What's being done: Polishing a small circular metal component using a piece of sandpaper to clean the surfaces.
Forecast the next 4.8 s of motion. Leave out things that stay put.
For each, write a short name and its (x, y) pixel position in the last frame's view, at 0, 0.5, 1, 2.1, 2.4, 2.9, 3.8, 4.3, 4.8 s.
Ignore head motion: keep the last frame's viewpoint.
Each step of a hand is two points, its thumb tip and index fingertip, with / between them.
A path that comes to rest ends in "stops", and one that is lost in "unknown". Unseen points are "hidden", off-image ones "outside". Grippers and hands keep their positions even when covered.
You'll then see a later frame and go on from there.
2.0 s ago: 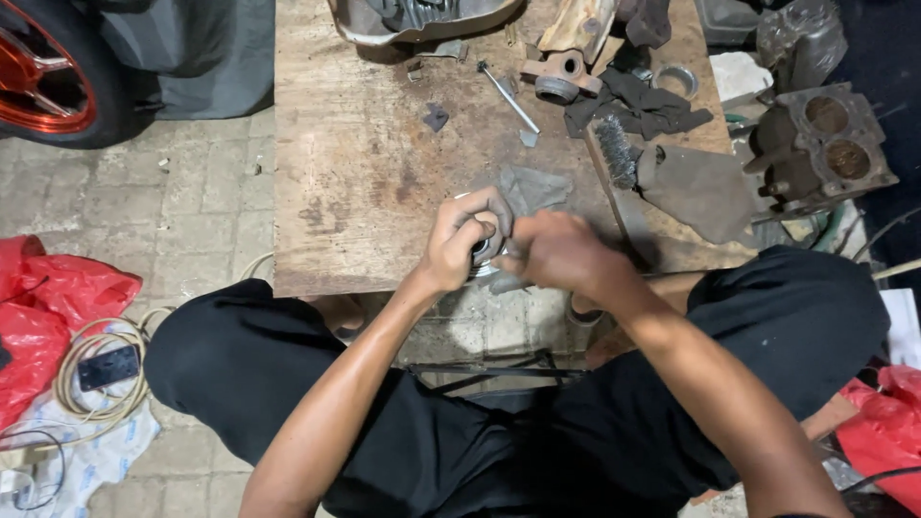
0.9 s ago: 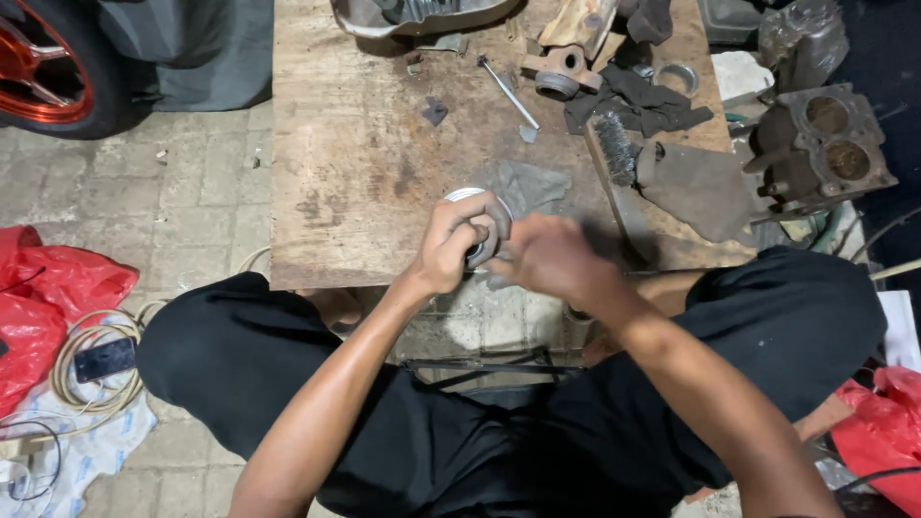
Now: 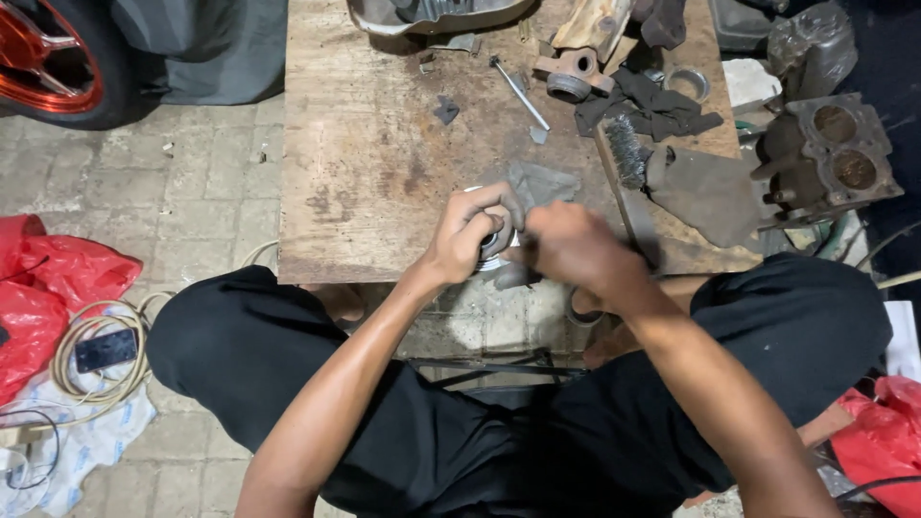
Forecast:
small dark piece of sandpaper: (521, 245) (522, 245) (502, 252) (516, 242) (513, 240) (506, 237) (510, 237) (515, 243) (520, 242)
left hand: (506, 218)/(516, 234) (512, 222)/(518, 239) (501, 223)/(519, 199) (508, 214)/(533, 207) (512, 222)/(535, 214) (506, 224)/(532, 209) (510, 222)/(539, 201) (515, 231)/(544, 211) (508, 220)/(538, 200)
right hand: (506, 259)/(536, 244) (502, 265)/(524, 250) (492, 272)/(516, 260) (502, 260)/(530, 245) (488, 259)/(510, 234) (496, 267)/(524, 253) (505, 261)/(529, 244) (514, 264)/(533, 246) (528, 260)/(534, 247)

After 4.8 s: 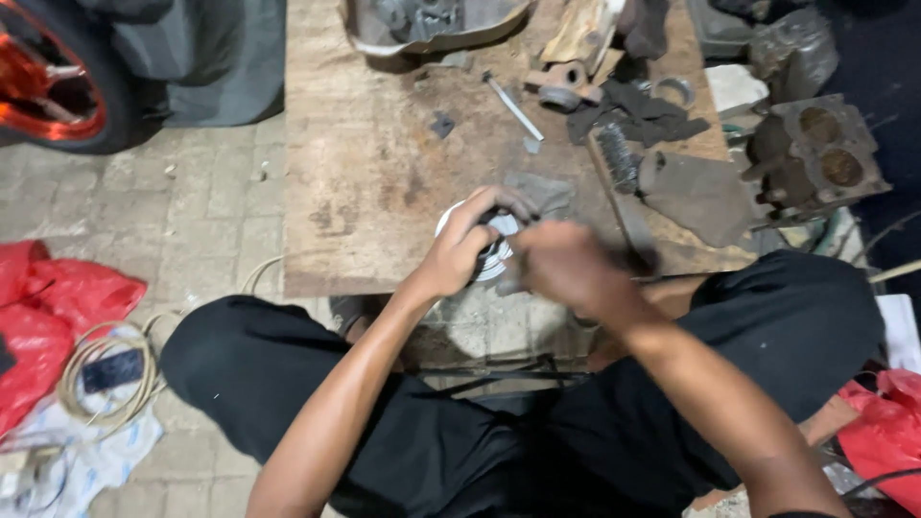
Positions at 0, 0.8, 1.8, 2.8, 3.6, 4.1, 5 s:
small dark piece of sandpaper: (515, 253) (490, 264) (503, 252) (502, 251) (504, 249) (491, 254) (490, 257)
left hand: (502, 234)/(530, 213) (496, 249)/(529, 228) (490, 253)/(527, 233) (493, 239)/(531, 206) (492, 234)/(526, 203) (492, 236)/(529, 203) (497, 241)/(532, 209)
right hand: (524, 271)/(528, 258) (486, 285)/(504, 271) (505, 290)/(515, 264) (487, 275)/(516, 256) (488, 268)/(515, 255) (479, 278)/(510, 254) (483, 278)/(509, 261)

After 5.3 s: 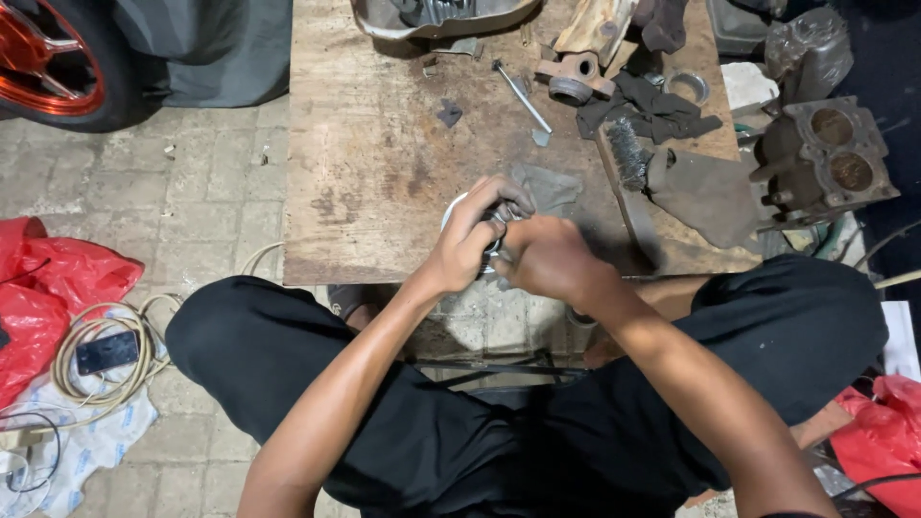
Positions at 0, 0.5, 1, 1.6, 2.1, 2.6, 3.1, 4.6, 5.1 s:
small dark piece of sandpaper: (504, 249) (503, 243) (499, 242) (518, 235) (509, 237) (492, 245) (515, 236) (495, 246) (506, 242)
right hand: (497, 271)/(520, 259) (492, 264)/(518, 248) (487, 257)/(518, 242) (507, 258)/(533, 242) (499, 258)/(523, 244) (491, 261)/(514, 243) (505, 258)/(528, 241) (492, 265)/(509, 237) (503, 260)/(510, 240)

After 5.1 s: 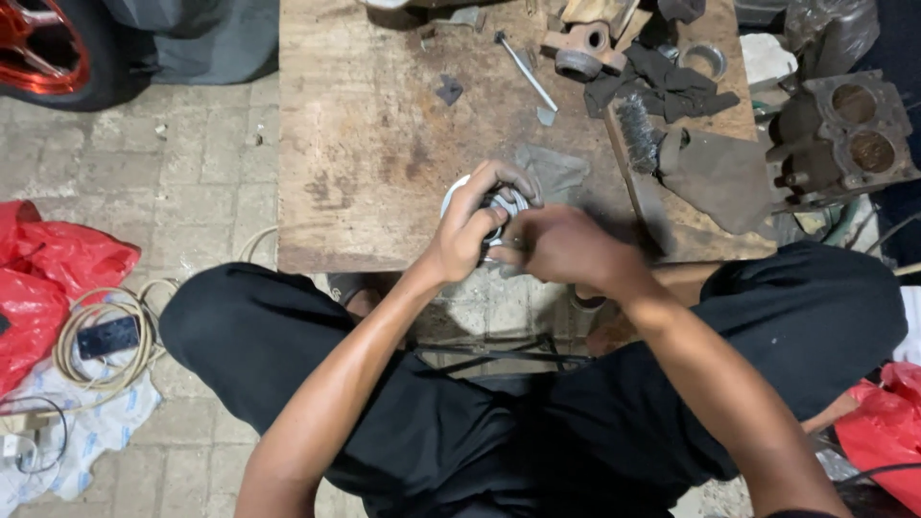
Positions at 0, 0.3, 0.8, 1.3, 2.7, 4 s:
small dark piece of sandpaper: (508, 236) (545, 227) (536, 226) (522, 228) (529, 228) (519, 232)
right hand: (505, 255)/(512, 234) (525, 237)/(540, 230) (516, 246)/(547, 230) (510, 256)/(522, 230) (520, 243)/(533, 232) (510, 256)/(523, 244)

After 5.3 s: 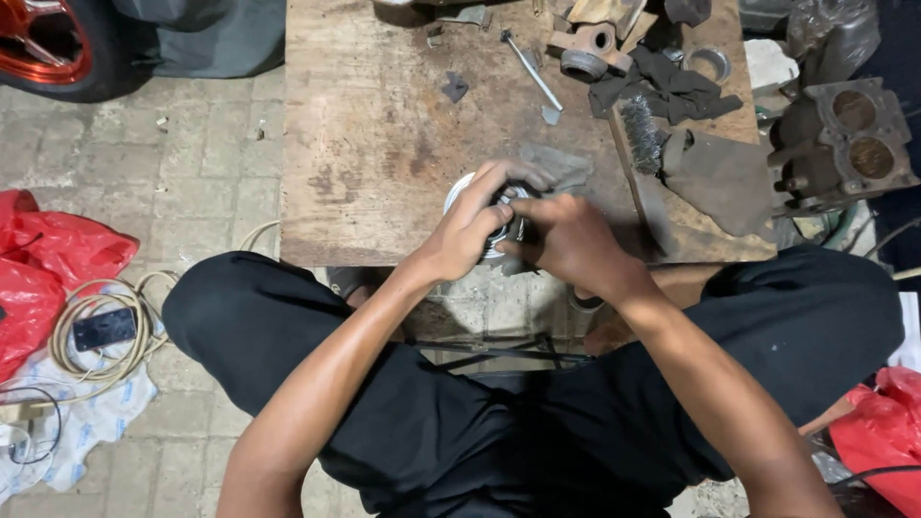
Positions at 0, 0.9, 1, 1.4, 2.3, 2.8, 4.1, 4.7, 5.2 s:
right hand: (496, 250)/(507, 215) (526, 250)/(518, 235) (524, 253)/(519, 236) (522, 245)/(512, 224) (491, 260)/(502, 219) (500, 267)/(506, 223) (510, 261)/(532, 257) (519, 259)/(511, 224) (497, 260)/(504, 217)

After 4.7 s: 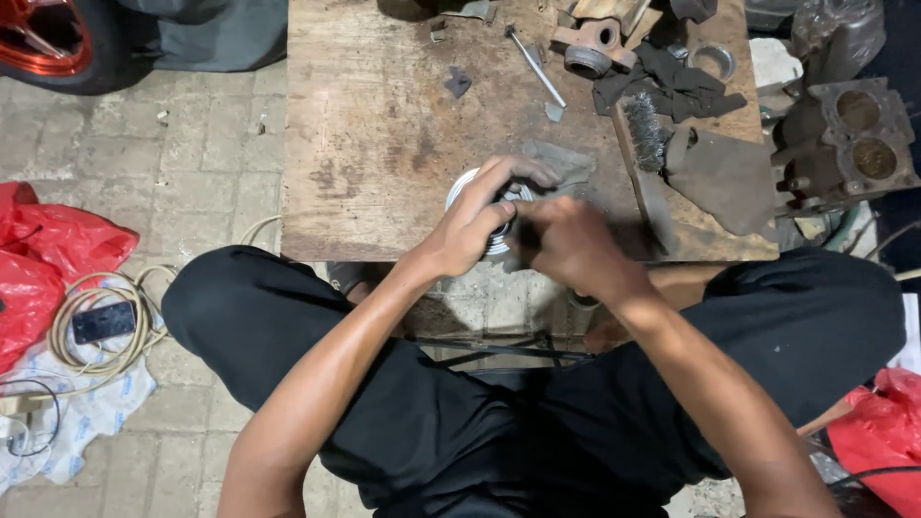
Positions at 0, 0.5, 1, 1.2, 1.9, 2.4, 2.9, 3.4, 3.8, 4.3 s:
small dark piece of sandpaper: (522, 229) (519, 233) (523, 225) (525, 225) (537, 221) (526, 222) (519, 240) (511, 244) stops
right hand: (521, 256)/(513, 222) (500, 257)/(506, 214) (511, 255)/(519, 211) (510, 255)/(521, 212) (525, 248)/(527, 204) (520, 257)/(520, 225) (501, 250)/(518, 254) (494, 245)/(519, 259) (499, 255)/(515, 255) (503, 252)/(523, 253)

